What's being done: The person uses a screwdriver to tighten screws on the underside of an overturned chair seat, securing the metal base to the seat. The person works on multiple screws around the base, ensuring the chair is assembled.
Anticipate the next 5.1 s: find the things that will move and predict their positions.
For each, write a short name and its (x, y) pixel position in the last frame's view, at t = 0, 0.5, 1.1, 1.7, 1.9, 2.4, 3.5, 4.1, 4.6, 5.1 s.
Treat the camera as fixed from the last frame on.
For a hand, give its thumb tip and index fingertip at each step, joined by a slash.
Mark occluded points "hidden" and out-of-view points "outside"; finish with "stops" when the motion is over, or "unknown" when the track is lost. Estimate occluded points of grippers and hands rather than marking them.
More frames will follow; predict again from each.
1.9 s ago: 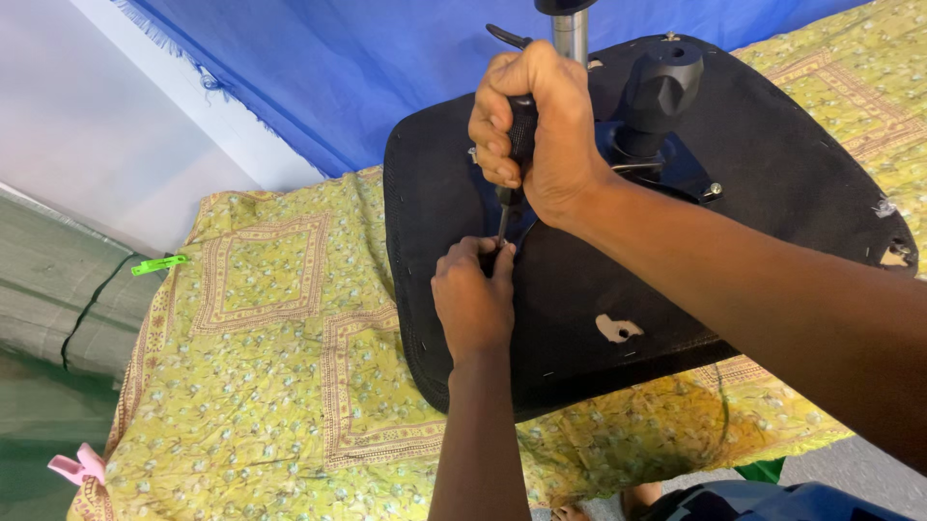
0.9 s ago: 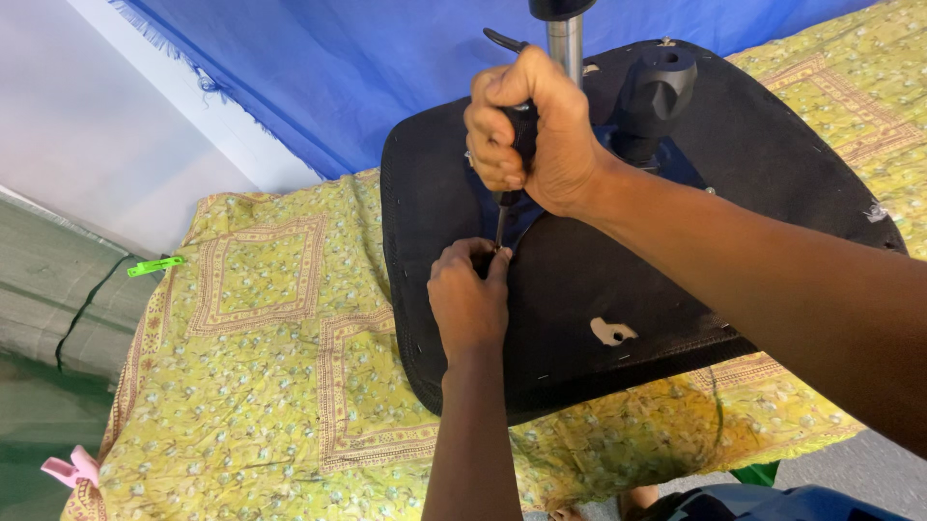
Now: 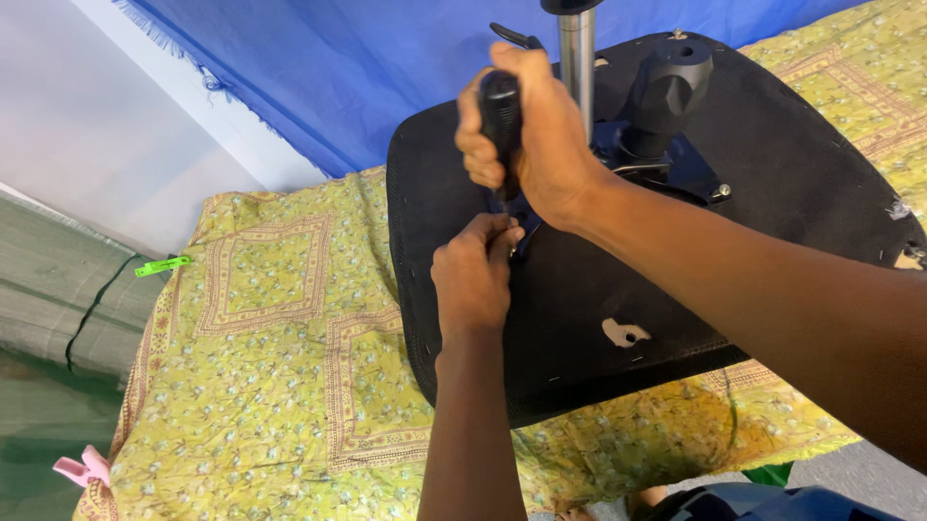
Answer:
black-handled screwdriver: (504, 156) (505, 153) (502, 147) (514, 144) (528, 144) (513, 140) (543, 145) (573, 158) (528, 152) (535, 147)
left hand: (518, 224)/(508, 221) (518, 223)/(509, 226) (517, 227)/(506, 233) (518, 228)/(509, 235) (520, 230)/(512, 236) (516, 230)/(508, 238) (520, 237)/(510, 242) (521, 238)/(514, 242) (525, 221)/(522, 212) (528, 227)/(522, 221)
right hand: (500, 41)/(475, 126) (519, 43)/(474, 110) (517, 37)/(484, 91) (533, 23)/(496, 81) (545, 19)/(513, 96) (528, 27)/(501, 71) (567, 72)/(551, 87) (598, 66)/(589, 109) (560, 59)/(523, 100) (559, 44)/(541, 82)

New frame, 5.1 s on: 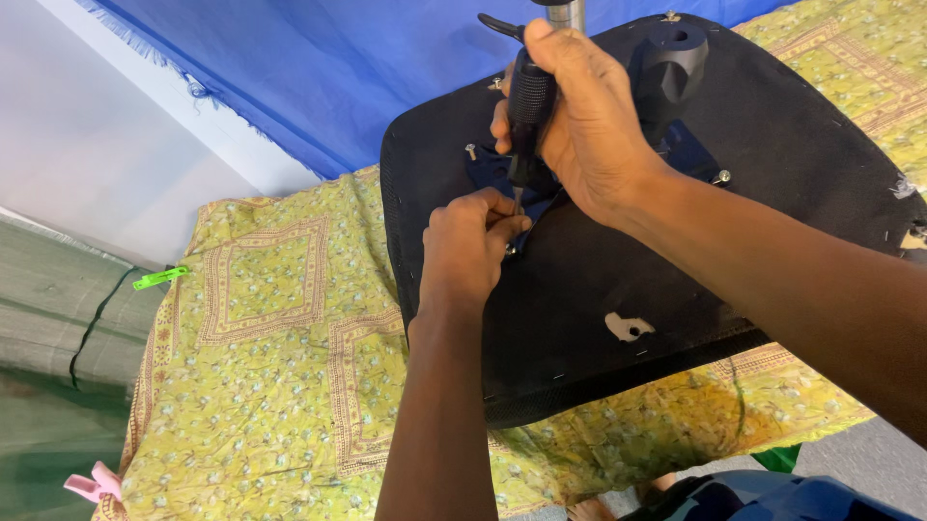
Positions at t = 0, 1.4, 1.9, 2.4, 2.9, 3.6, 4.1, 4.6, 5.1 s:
black-handled screwdriver: (524, 142) (556, 155) (551, 153) (545, 153) (541, 149) (532, 145) (526, 144) (540, 157) (567, 189)
left hand: (523, 223)/(516, 217) (530, 227)/(517, 220) (526, 224)/(514, 223) (531, 227)/(512, 225) (530, 225)/(508, 229) (528, 225)/(503, 236) stops
right hand: (543, 35)/(528, 75) (591, 47)/(569, 94) (578, 44)/(566, 81) (577, 40)/(549, 119) (572, 28)/(537, 114) (577, 31)/(530, 91) (552, 28)/(516, 60) (540, 88)/(539, 94) (587, 133)/(595, 167)

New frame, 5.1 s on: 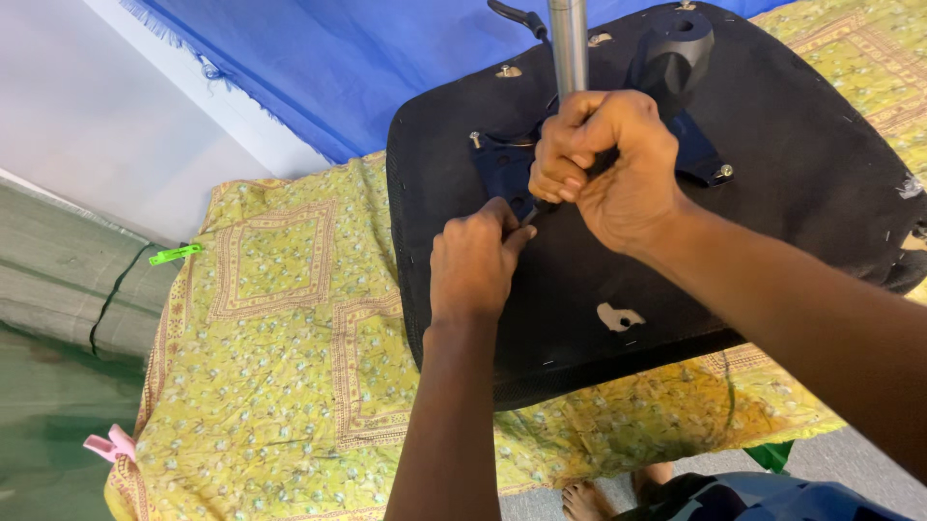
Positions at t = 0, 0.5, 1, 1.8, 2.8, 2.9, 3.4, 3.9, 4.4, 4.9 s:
black-handled screwdriver: (565, 185) (561, 159) (631, 129) (650, 260) (686, 253) (695, 252) (711, 253) (632, 252) (898, 113) outside
left hand: (531, 230)/(510, 235) (535, 226)/(511, 234) (511, 253)/(501, 235) (509, 248)/(501, 246) (617, 268)/(593, 255) (625, 266)/(599, 260) (603, 269)/(582, 276) (530, 248)/(526, 251) (706, 176)/(699, 160) (735, 173)/(741, 158)
right hand: (586, 129)/(593, 164) (602, 79)/(568, 103) outside/(703, 80) (575, 311)/(555, 281) (632, 295)/(611, 250) (640, 296)/(619, 252) (658, 308)/(625, 264) (626, 286)/(589, 243) outside/(885, 112) outside

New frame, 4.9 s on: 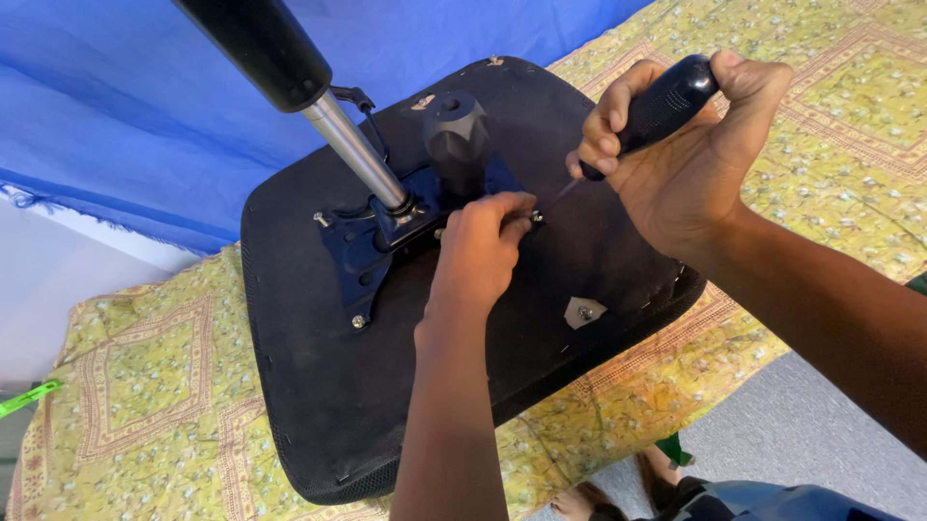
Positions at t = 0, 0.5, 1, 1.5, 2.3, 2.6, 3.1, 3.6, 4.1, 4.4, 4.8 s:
black-handled screwdriver: (620, 145) (607, 151) (613, 165) (596, 160) (615, 166) (611, 167) (616, 201) (612, 232) (617, 224) (614, 243) (604, 254)
left hand: (527, 217)/(533, 198) (518, 223)/(527, 206) (521, 205)/(531, 184) (557, 207)/(563, 184) (571, 210)/(565, 201) (569, 212)/(559, 201) (564, 220)/(552, 214) (559, 225)/(548, 228) (562, 227)/(549, 230) (554, 231)/(551, 229) (560, 236)/(557, 236)
right hand: (744, 67)/(631, 141) (727, 68)/(614, 141) (696, 67)/(653, 146) (668, 49)/(634, 131) (676, 54)/(656, 147) (652, 88)/(651, 106) (649, 124)/(676, 201) (671, 194)/(654, 250) (692, 108)/(669, 231) (615, 179)/(638, 271) (627, 227)/(668, 313)

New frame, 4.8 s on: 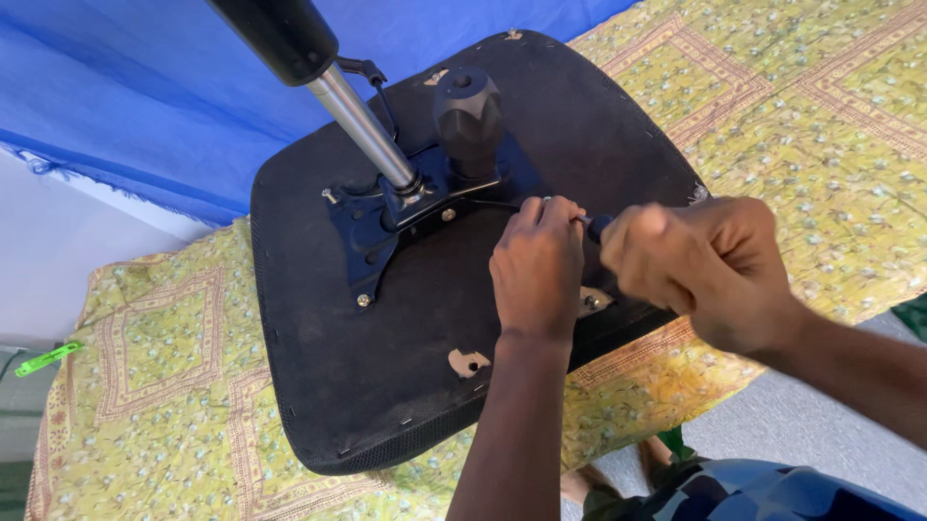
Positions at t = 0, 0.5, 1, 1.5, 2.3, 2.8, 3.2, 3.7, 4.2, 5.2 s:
black-handled screwdriver: (623, 236) (631, 235) (599, 146) (650, 133) (635, 110) (631, 109) (622, 122) (616, 139) (613, 140) (694, 107)
left hand: (576, 218)/(573, 217) (574, 215)/(564, 228) (574, 196)/(555, 207) (584, 194)/(585, 176) (583, 185)/(565, 189) (579, 182)/(560, 197) (573, 183)/(553, 197) (565, 188)/(549, 196) (565, 194)/(552, 201) (561, 215)/(541, 195)
right hand: (649, 208)/(688, 299) (723, 143)/(676, 241) outside/(649, 96) outside/(717, 94) outside/(688, 76) outside/(684, 50) outside/(667, 95) outside/(649, 91) (666, 23)/(639, 102) outside/(780, 51)

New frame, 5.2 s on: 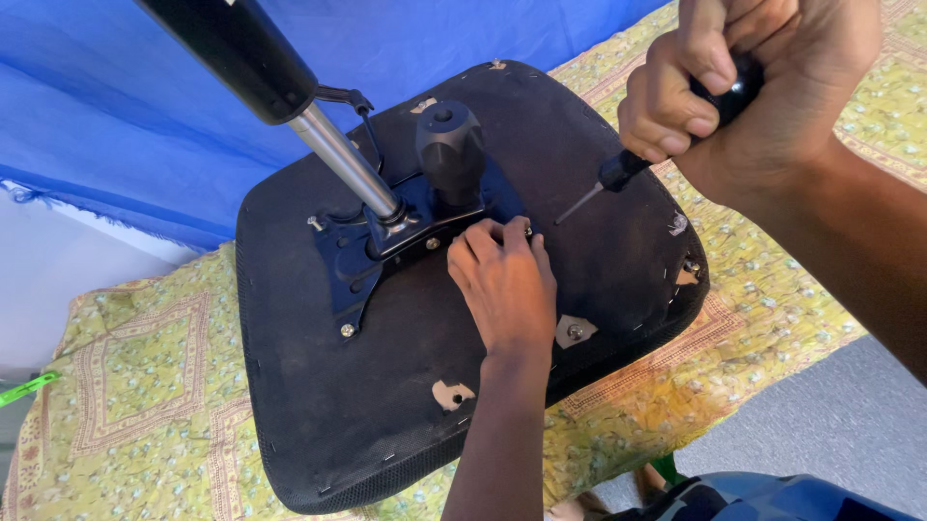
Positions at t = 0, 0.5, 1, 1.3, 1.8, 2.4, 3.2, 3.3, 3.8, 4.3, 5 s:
black-handled screwdriver: (645, 152) (634, 167) (559, 240) (531, 266) (518, 267) (500, 268) stops
left hand: (536, 242)/(518, 221) (557, 245)/(504, 214) (488, 284)/(480, 279) (457, 295)/(450, 285) (422, 299)/(429, 279) (309, 200)/(314, 194) (377, 159)/(381, 154) (387, 157)/(388, 154) (357, 135)/(356, 127) (427, 143)/(433, 125) (428, 148)/(429, 145)
right hand: outside/(729, 96) outside/(713, 106) (586, 123)/(594, 151) (535, 254)/(553, 237) (544, 279)/(546, 245) (504, 130)/(513, 118) (455, 124)/(458, 115) (458, 133)/(458, 124) (472, 146)/(463, 143) (465, 135)/(465, 128) (447, 151)/(443, 134)

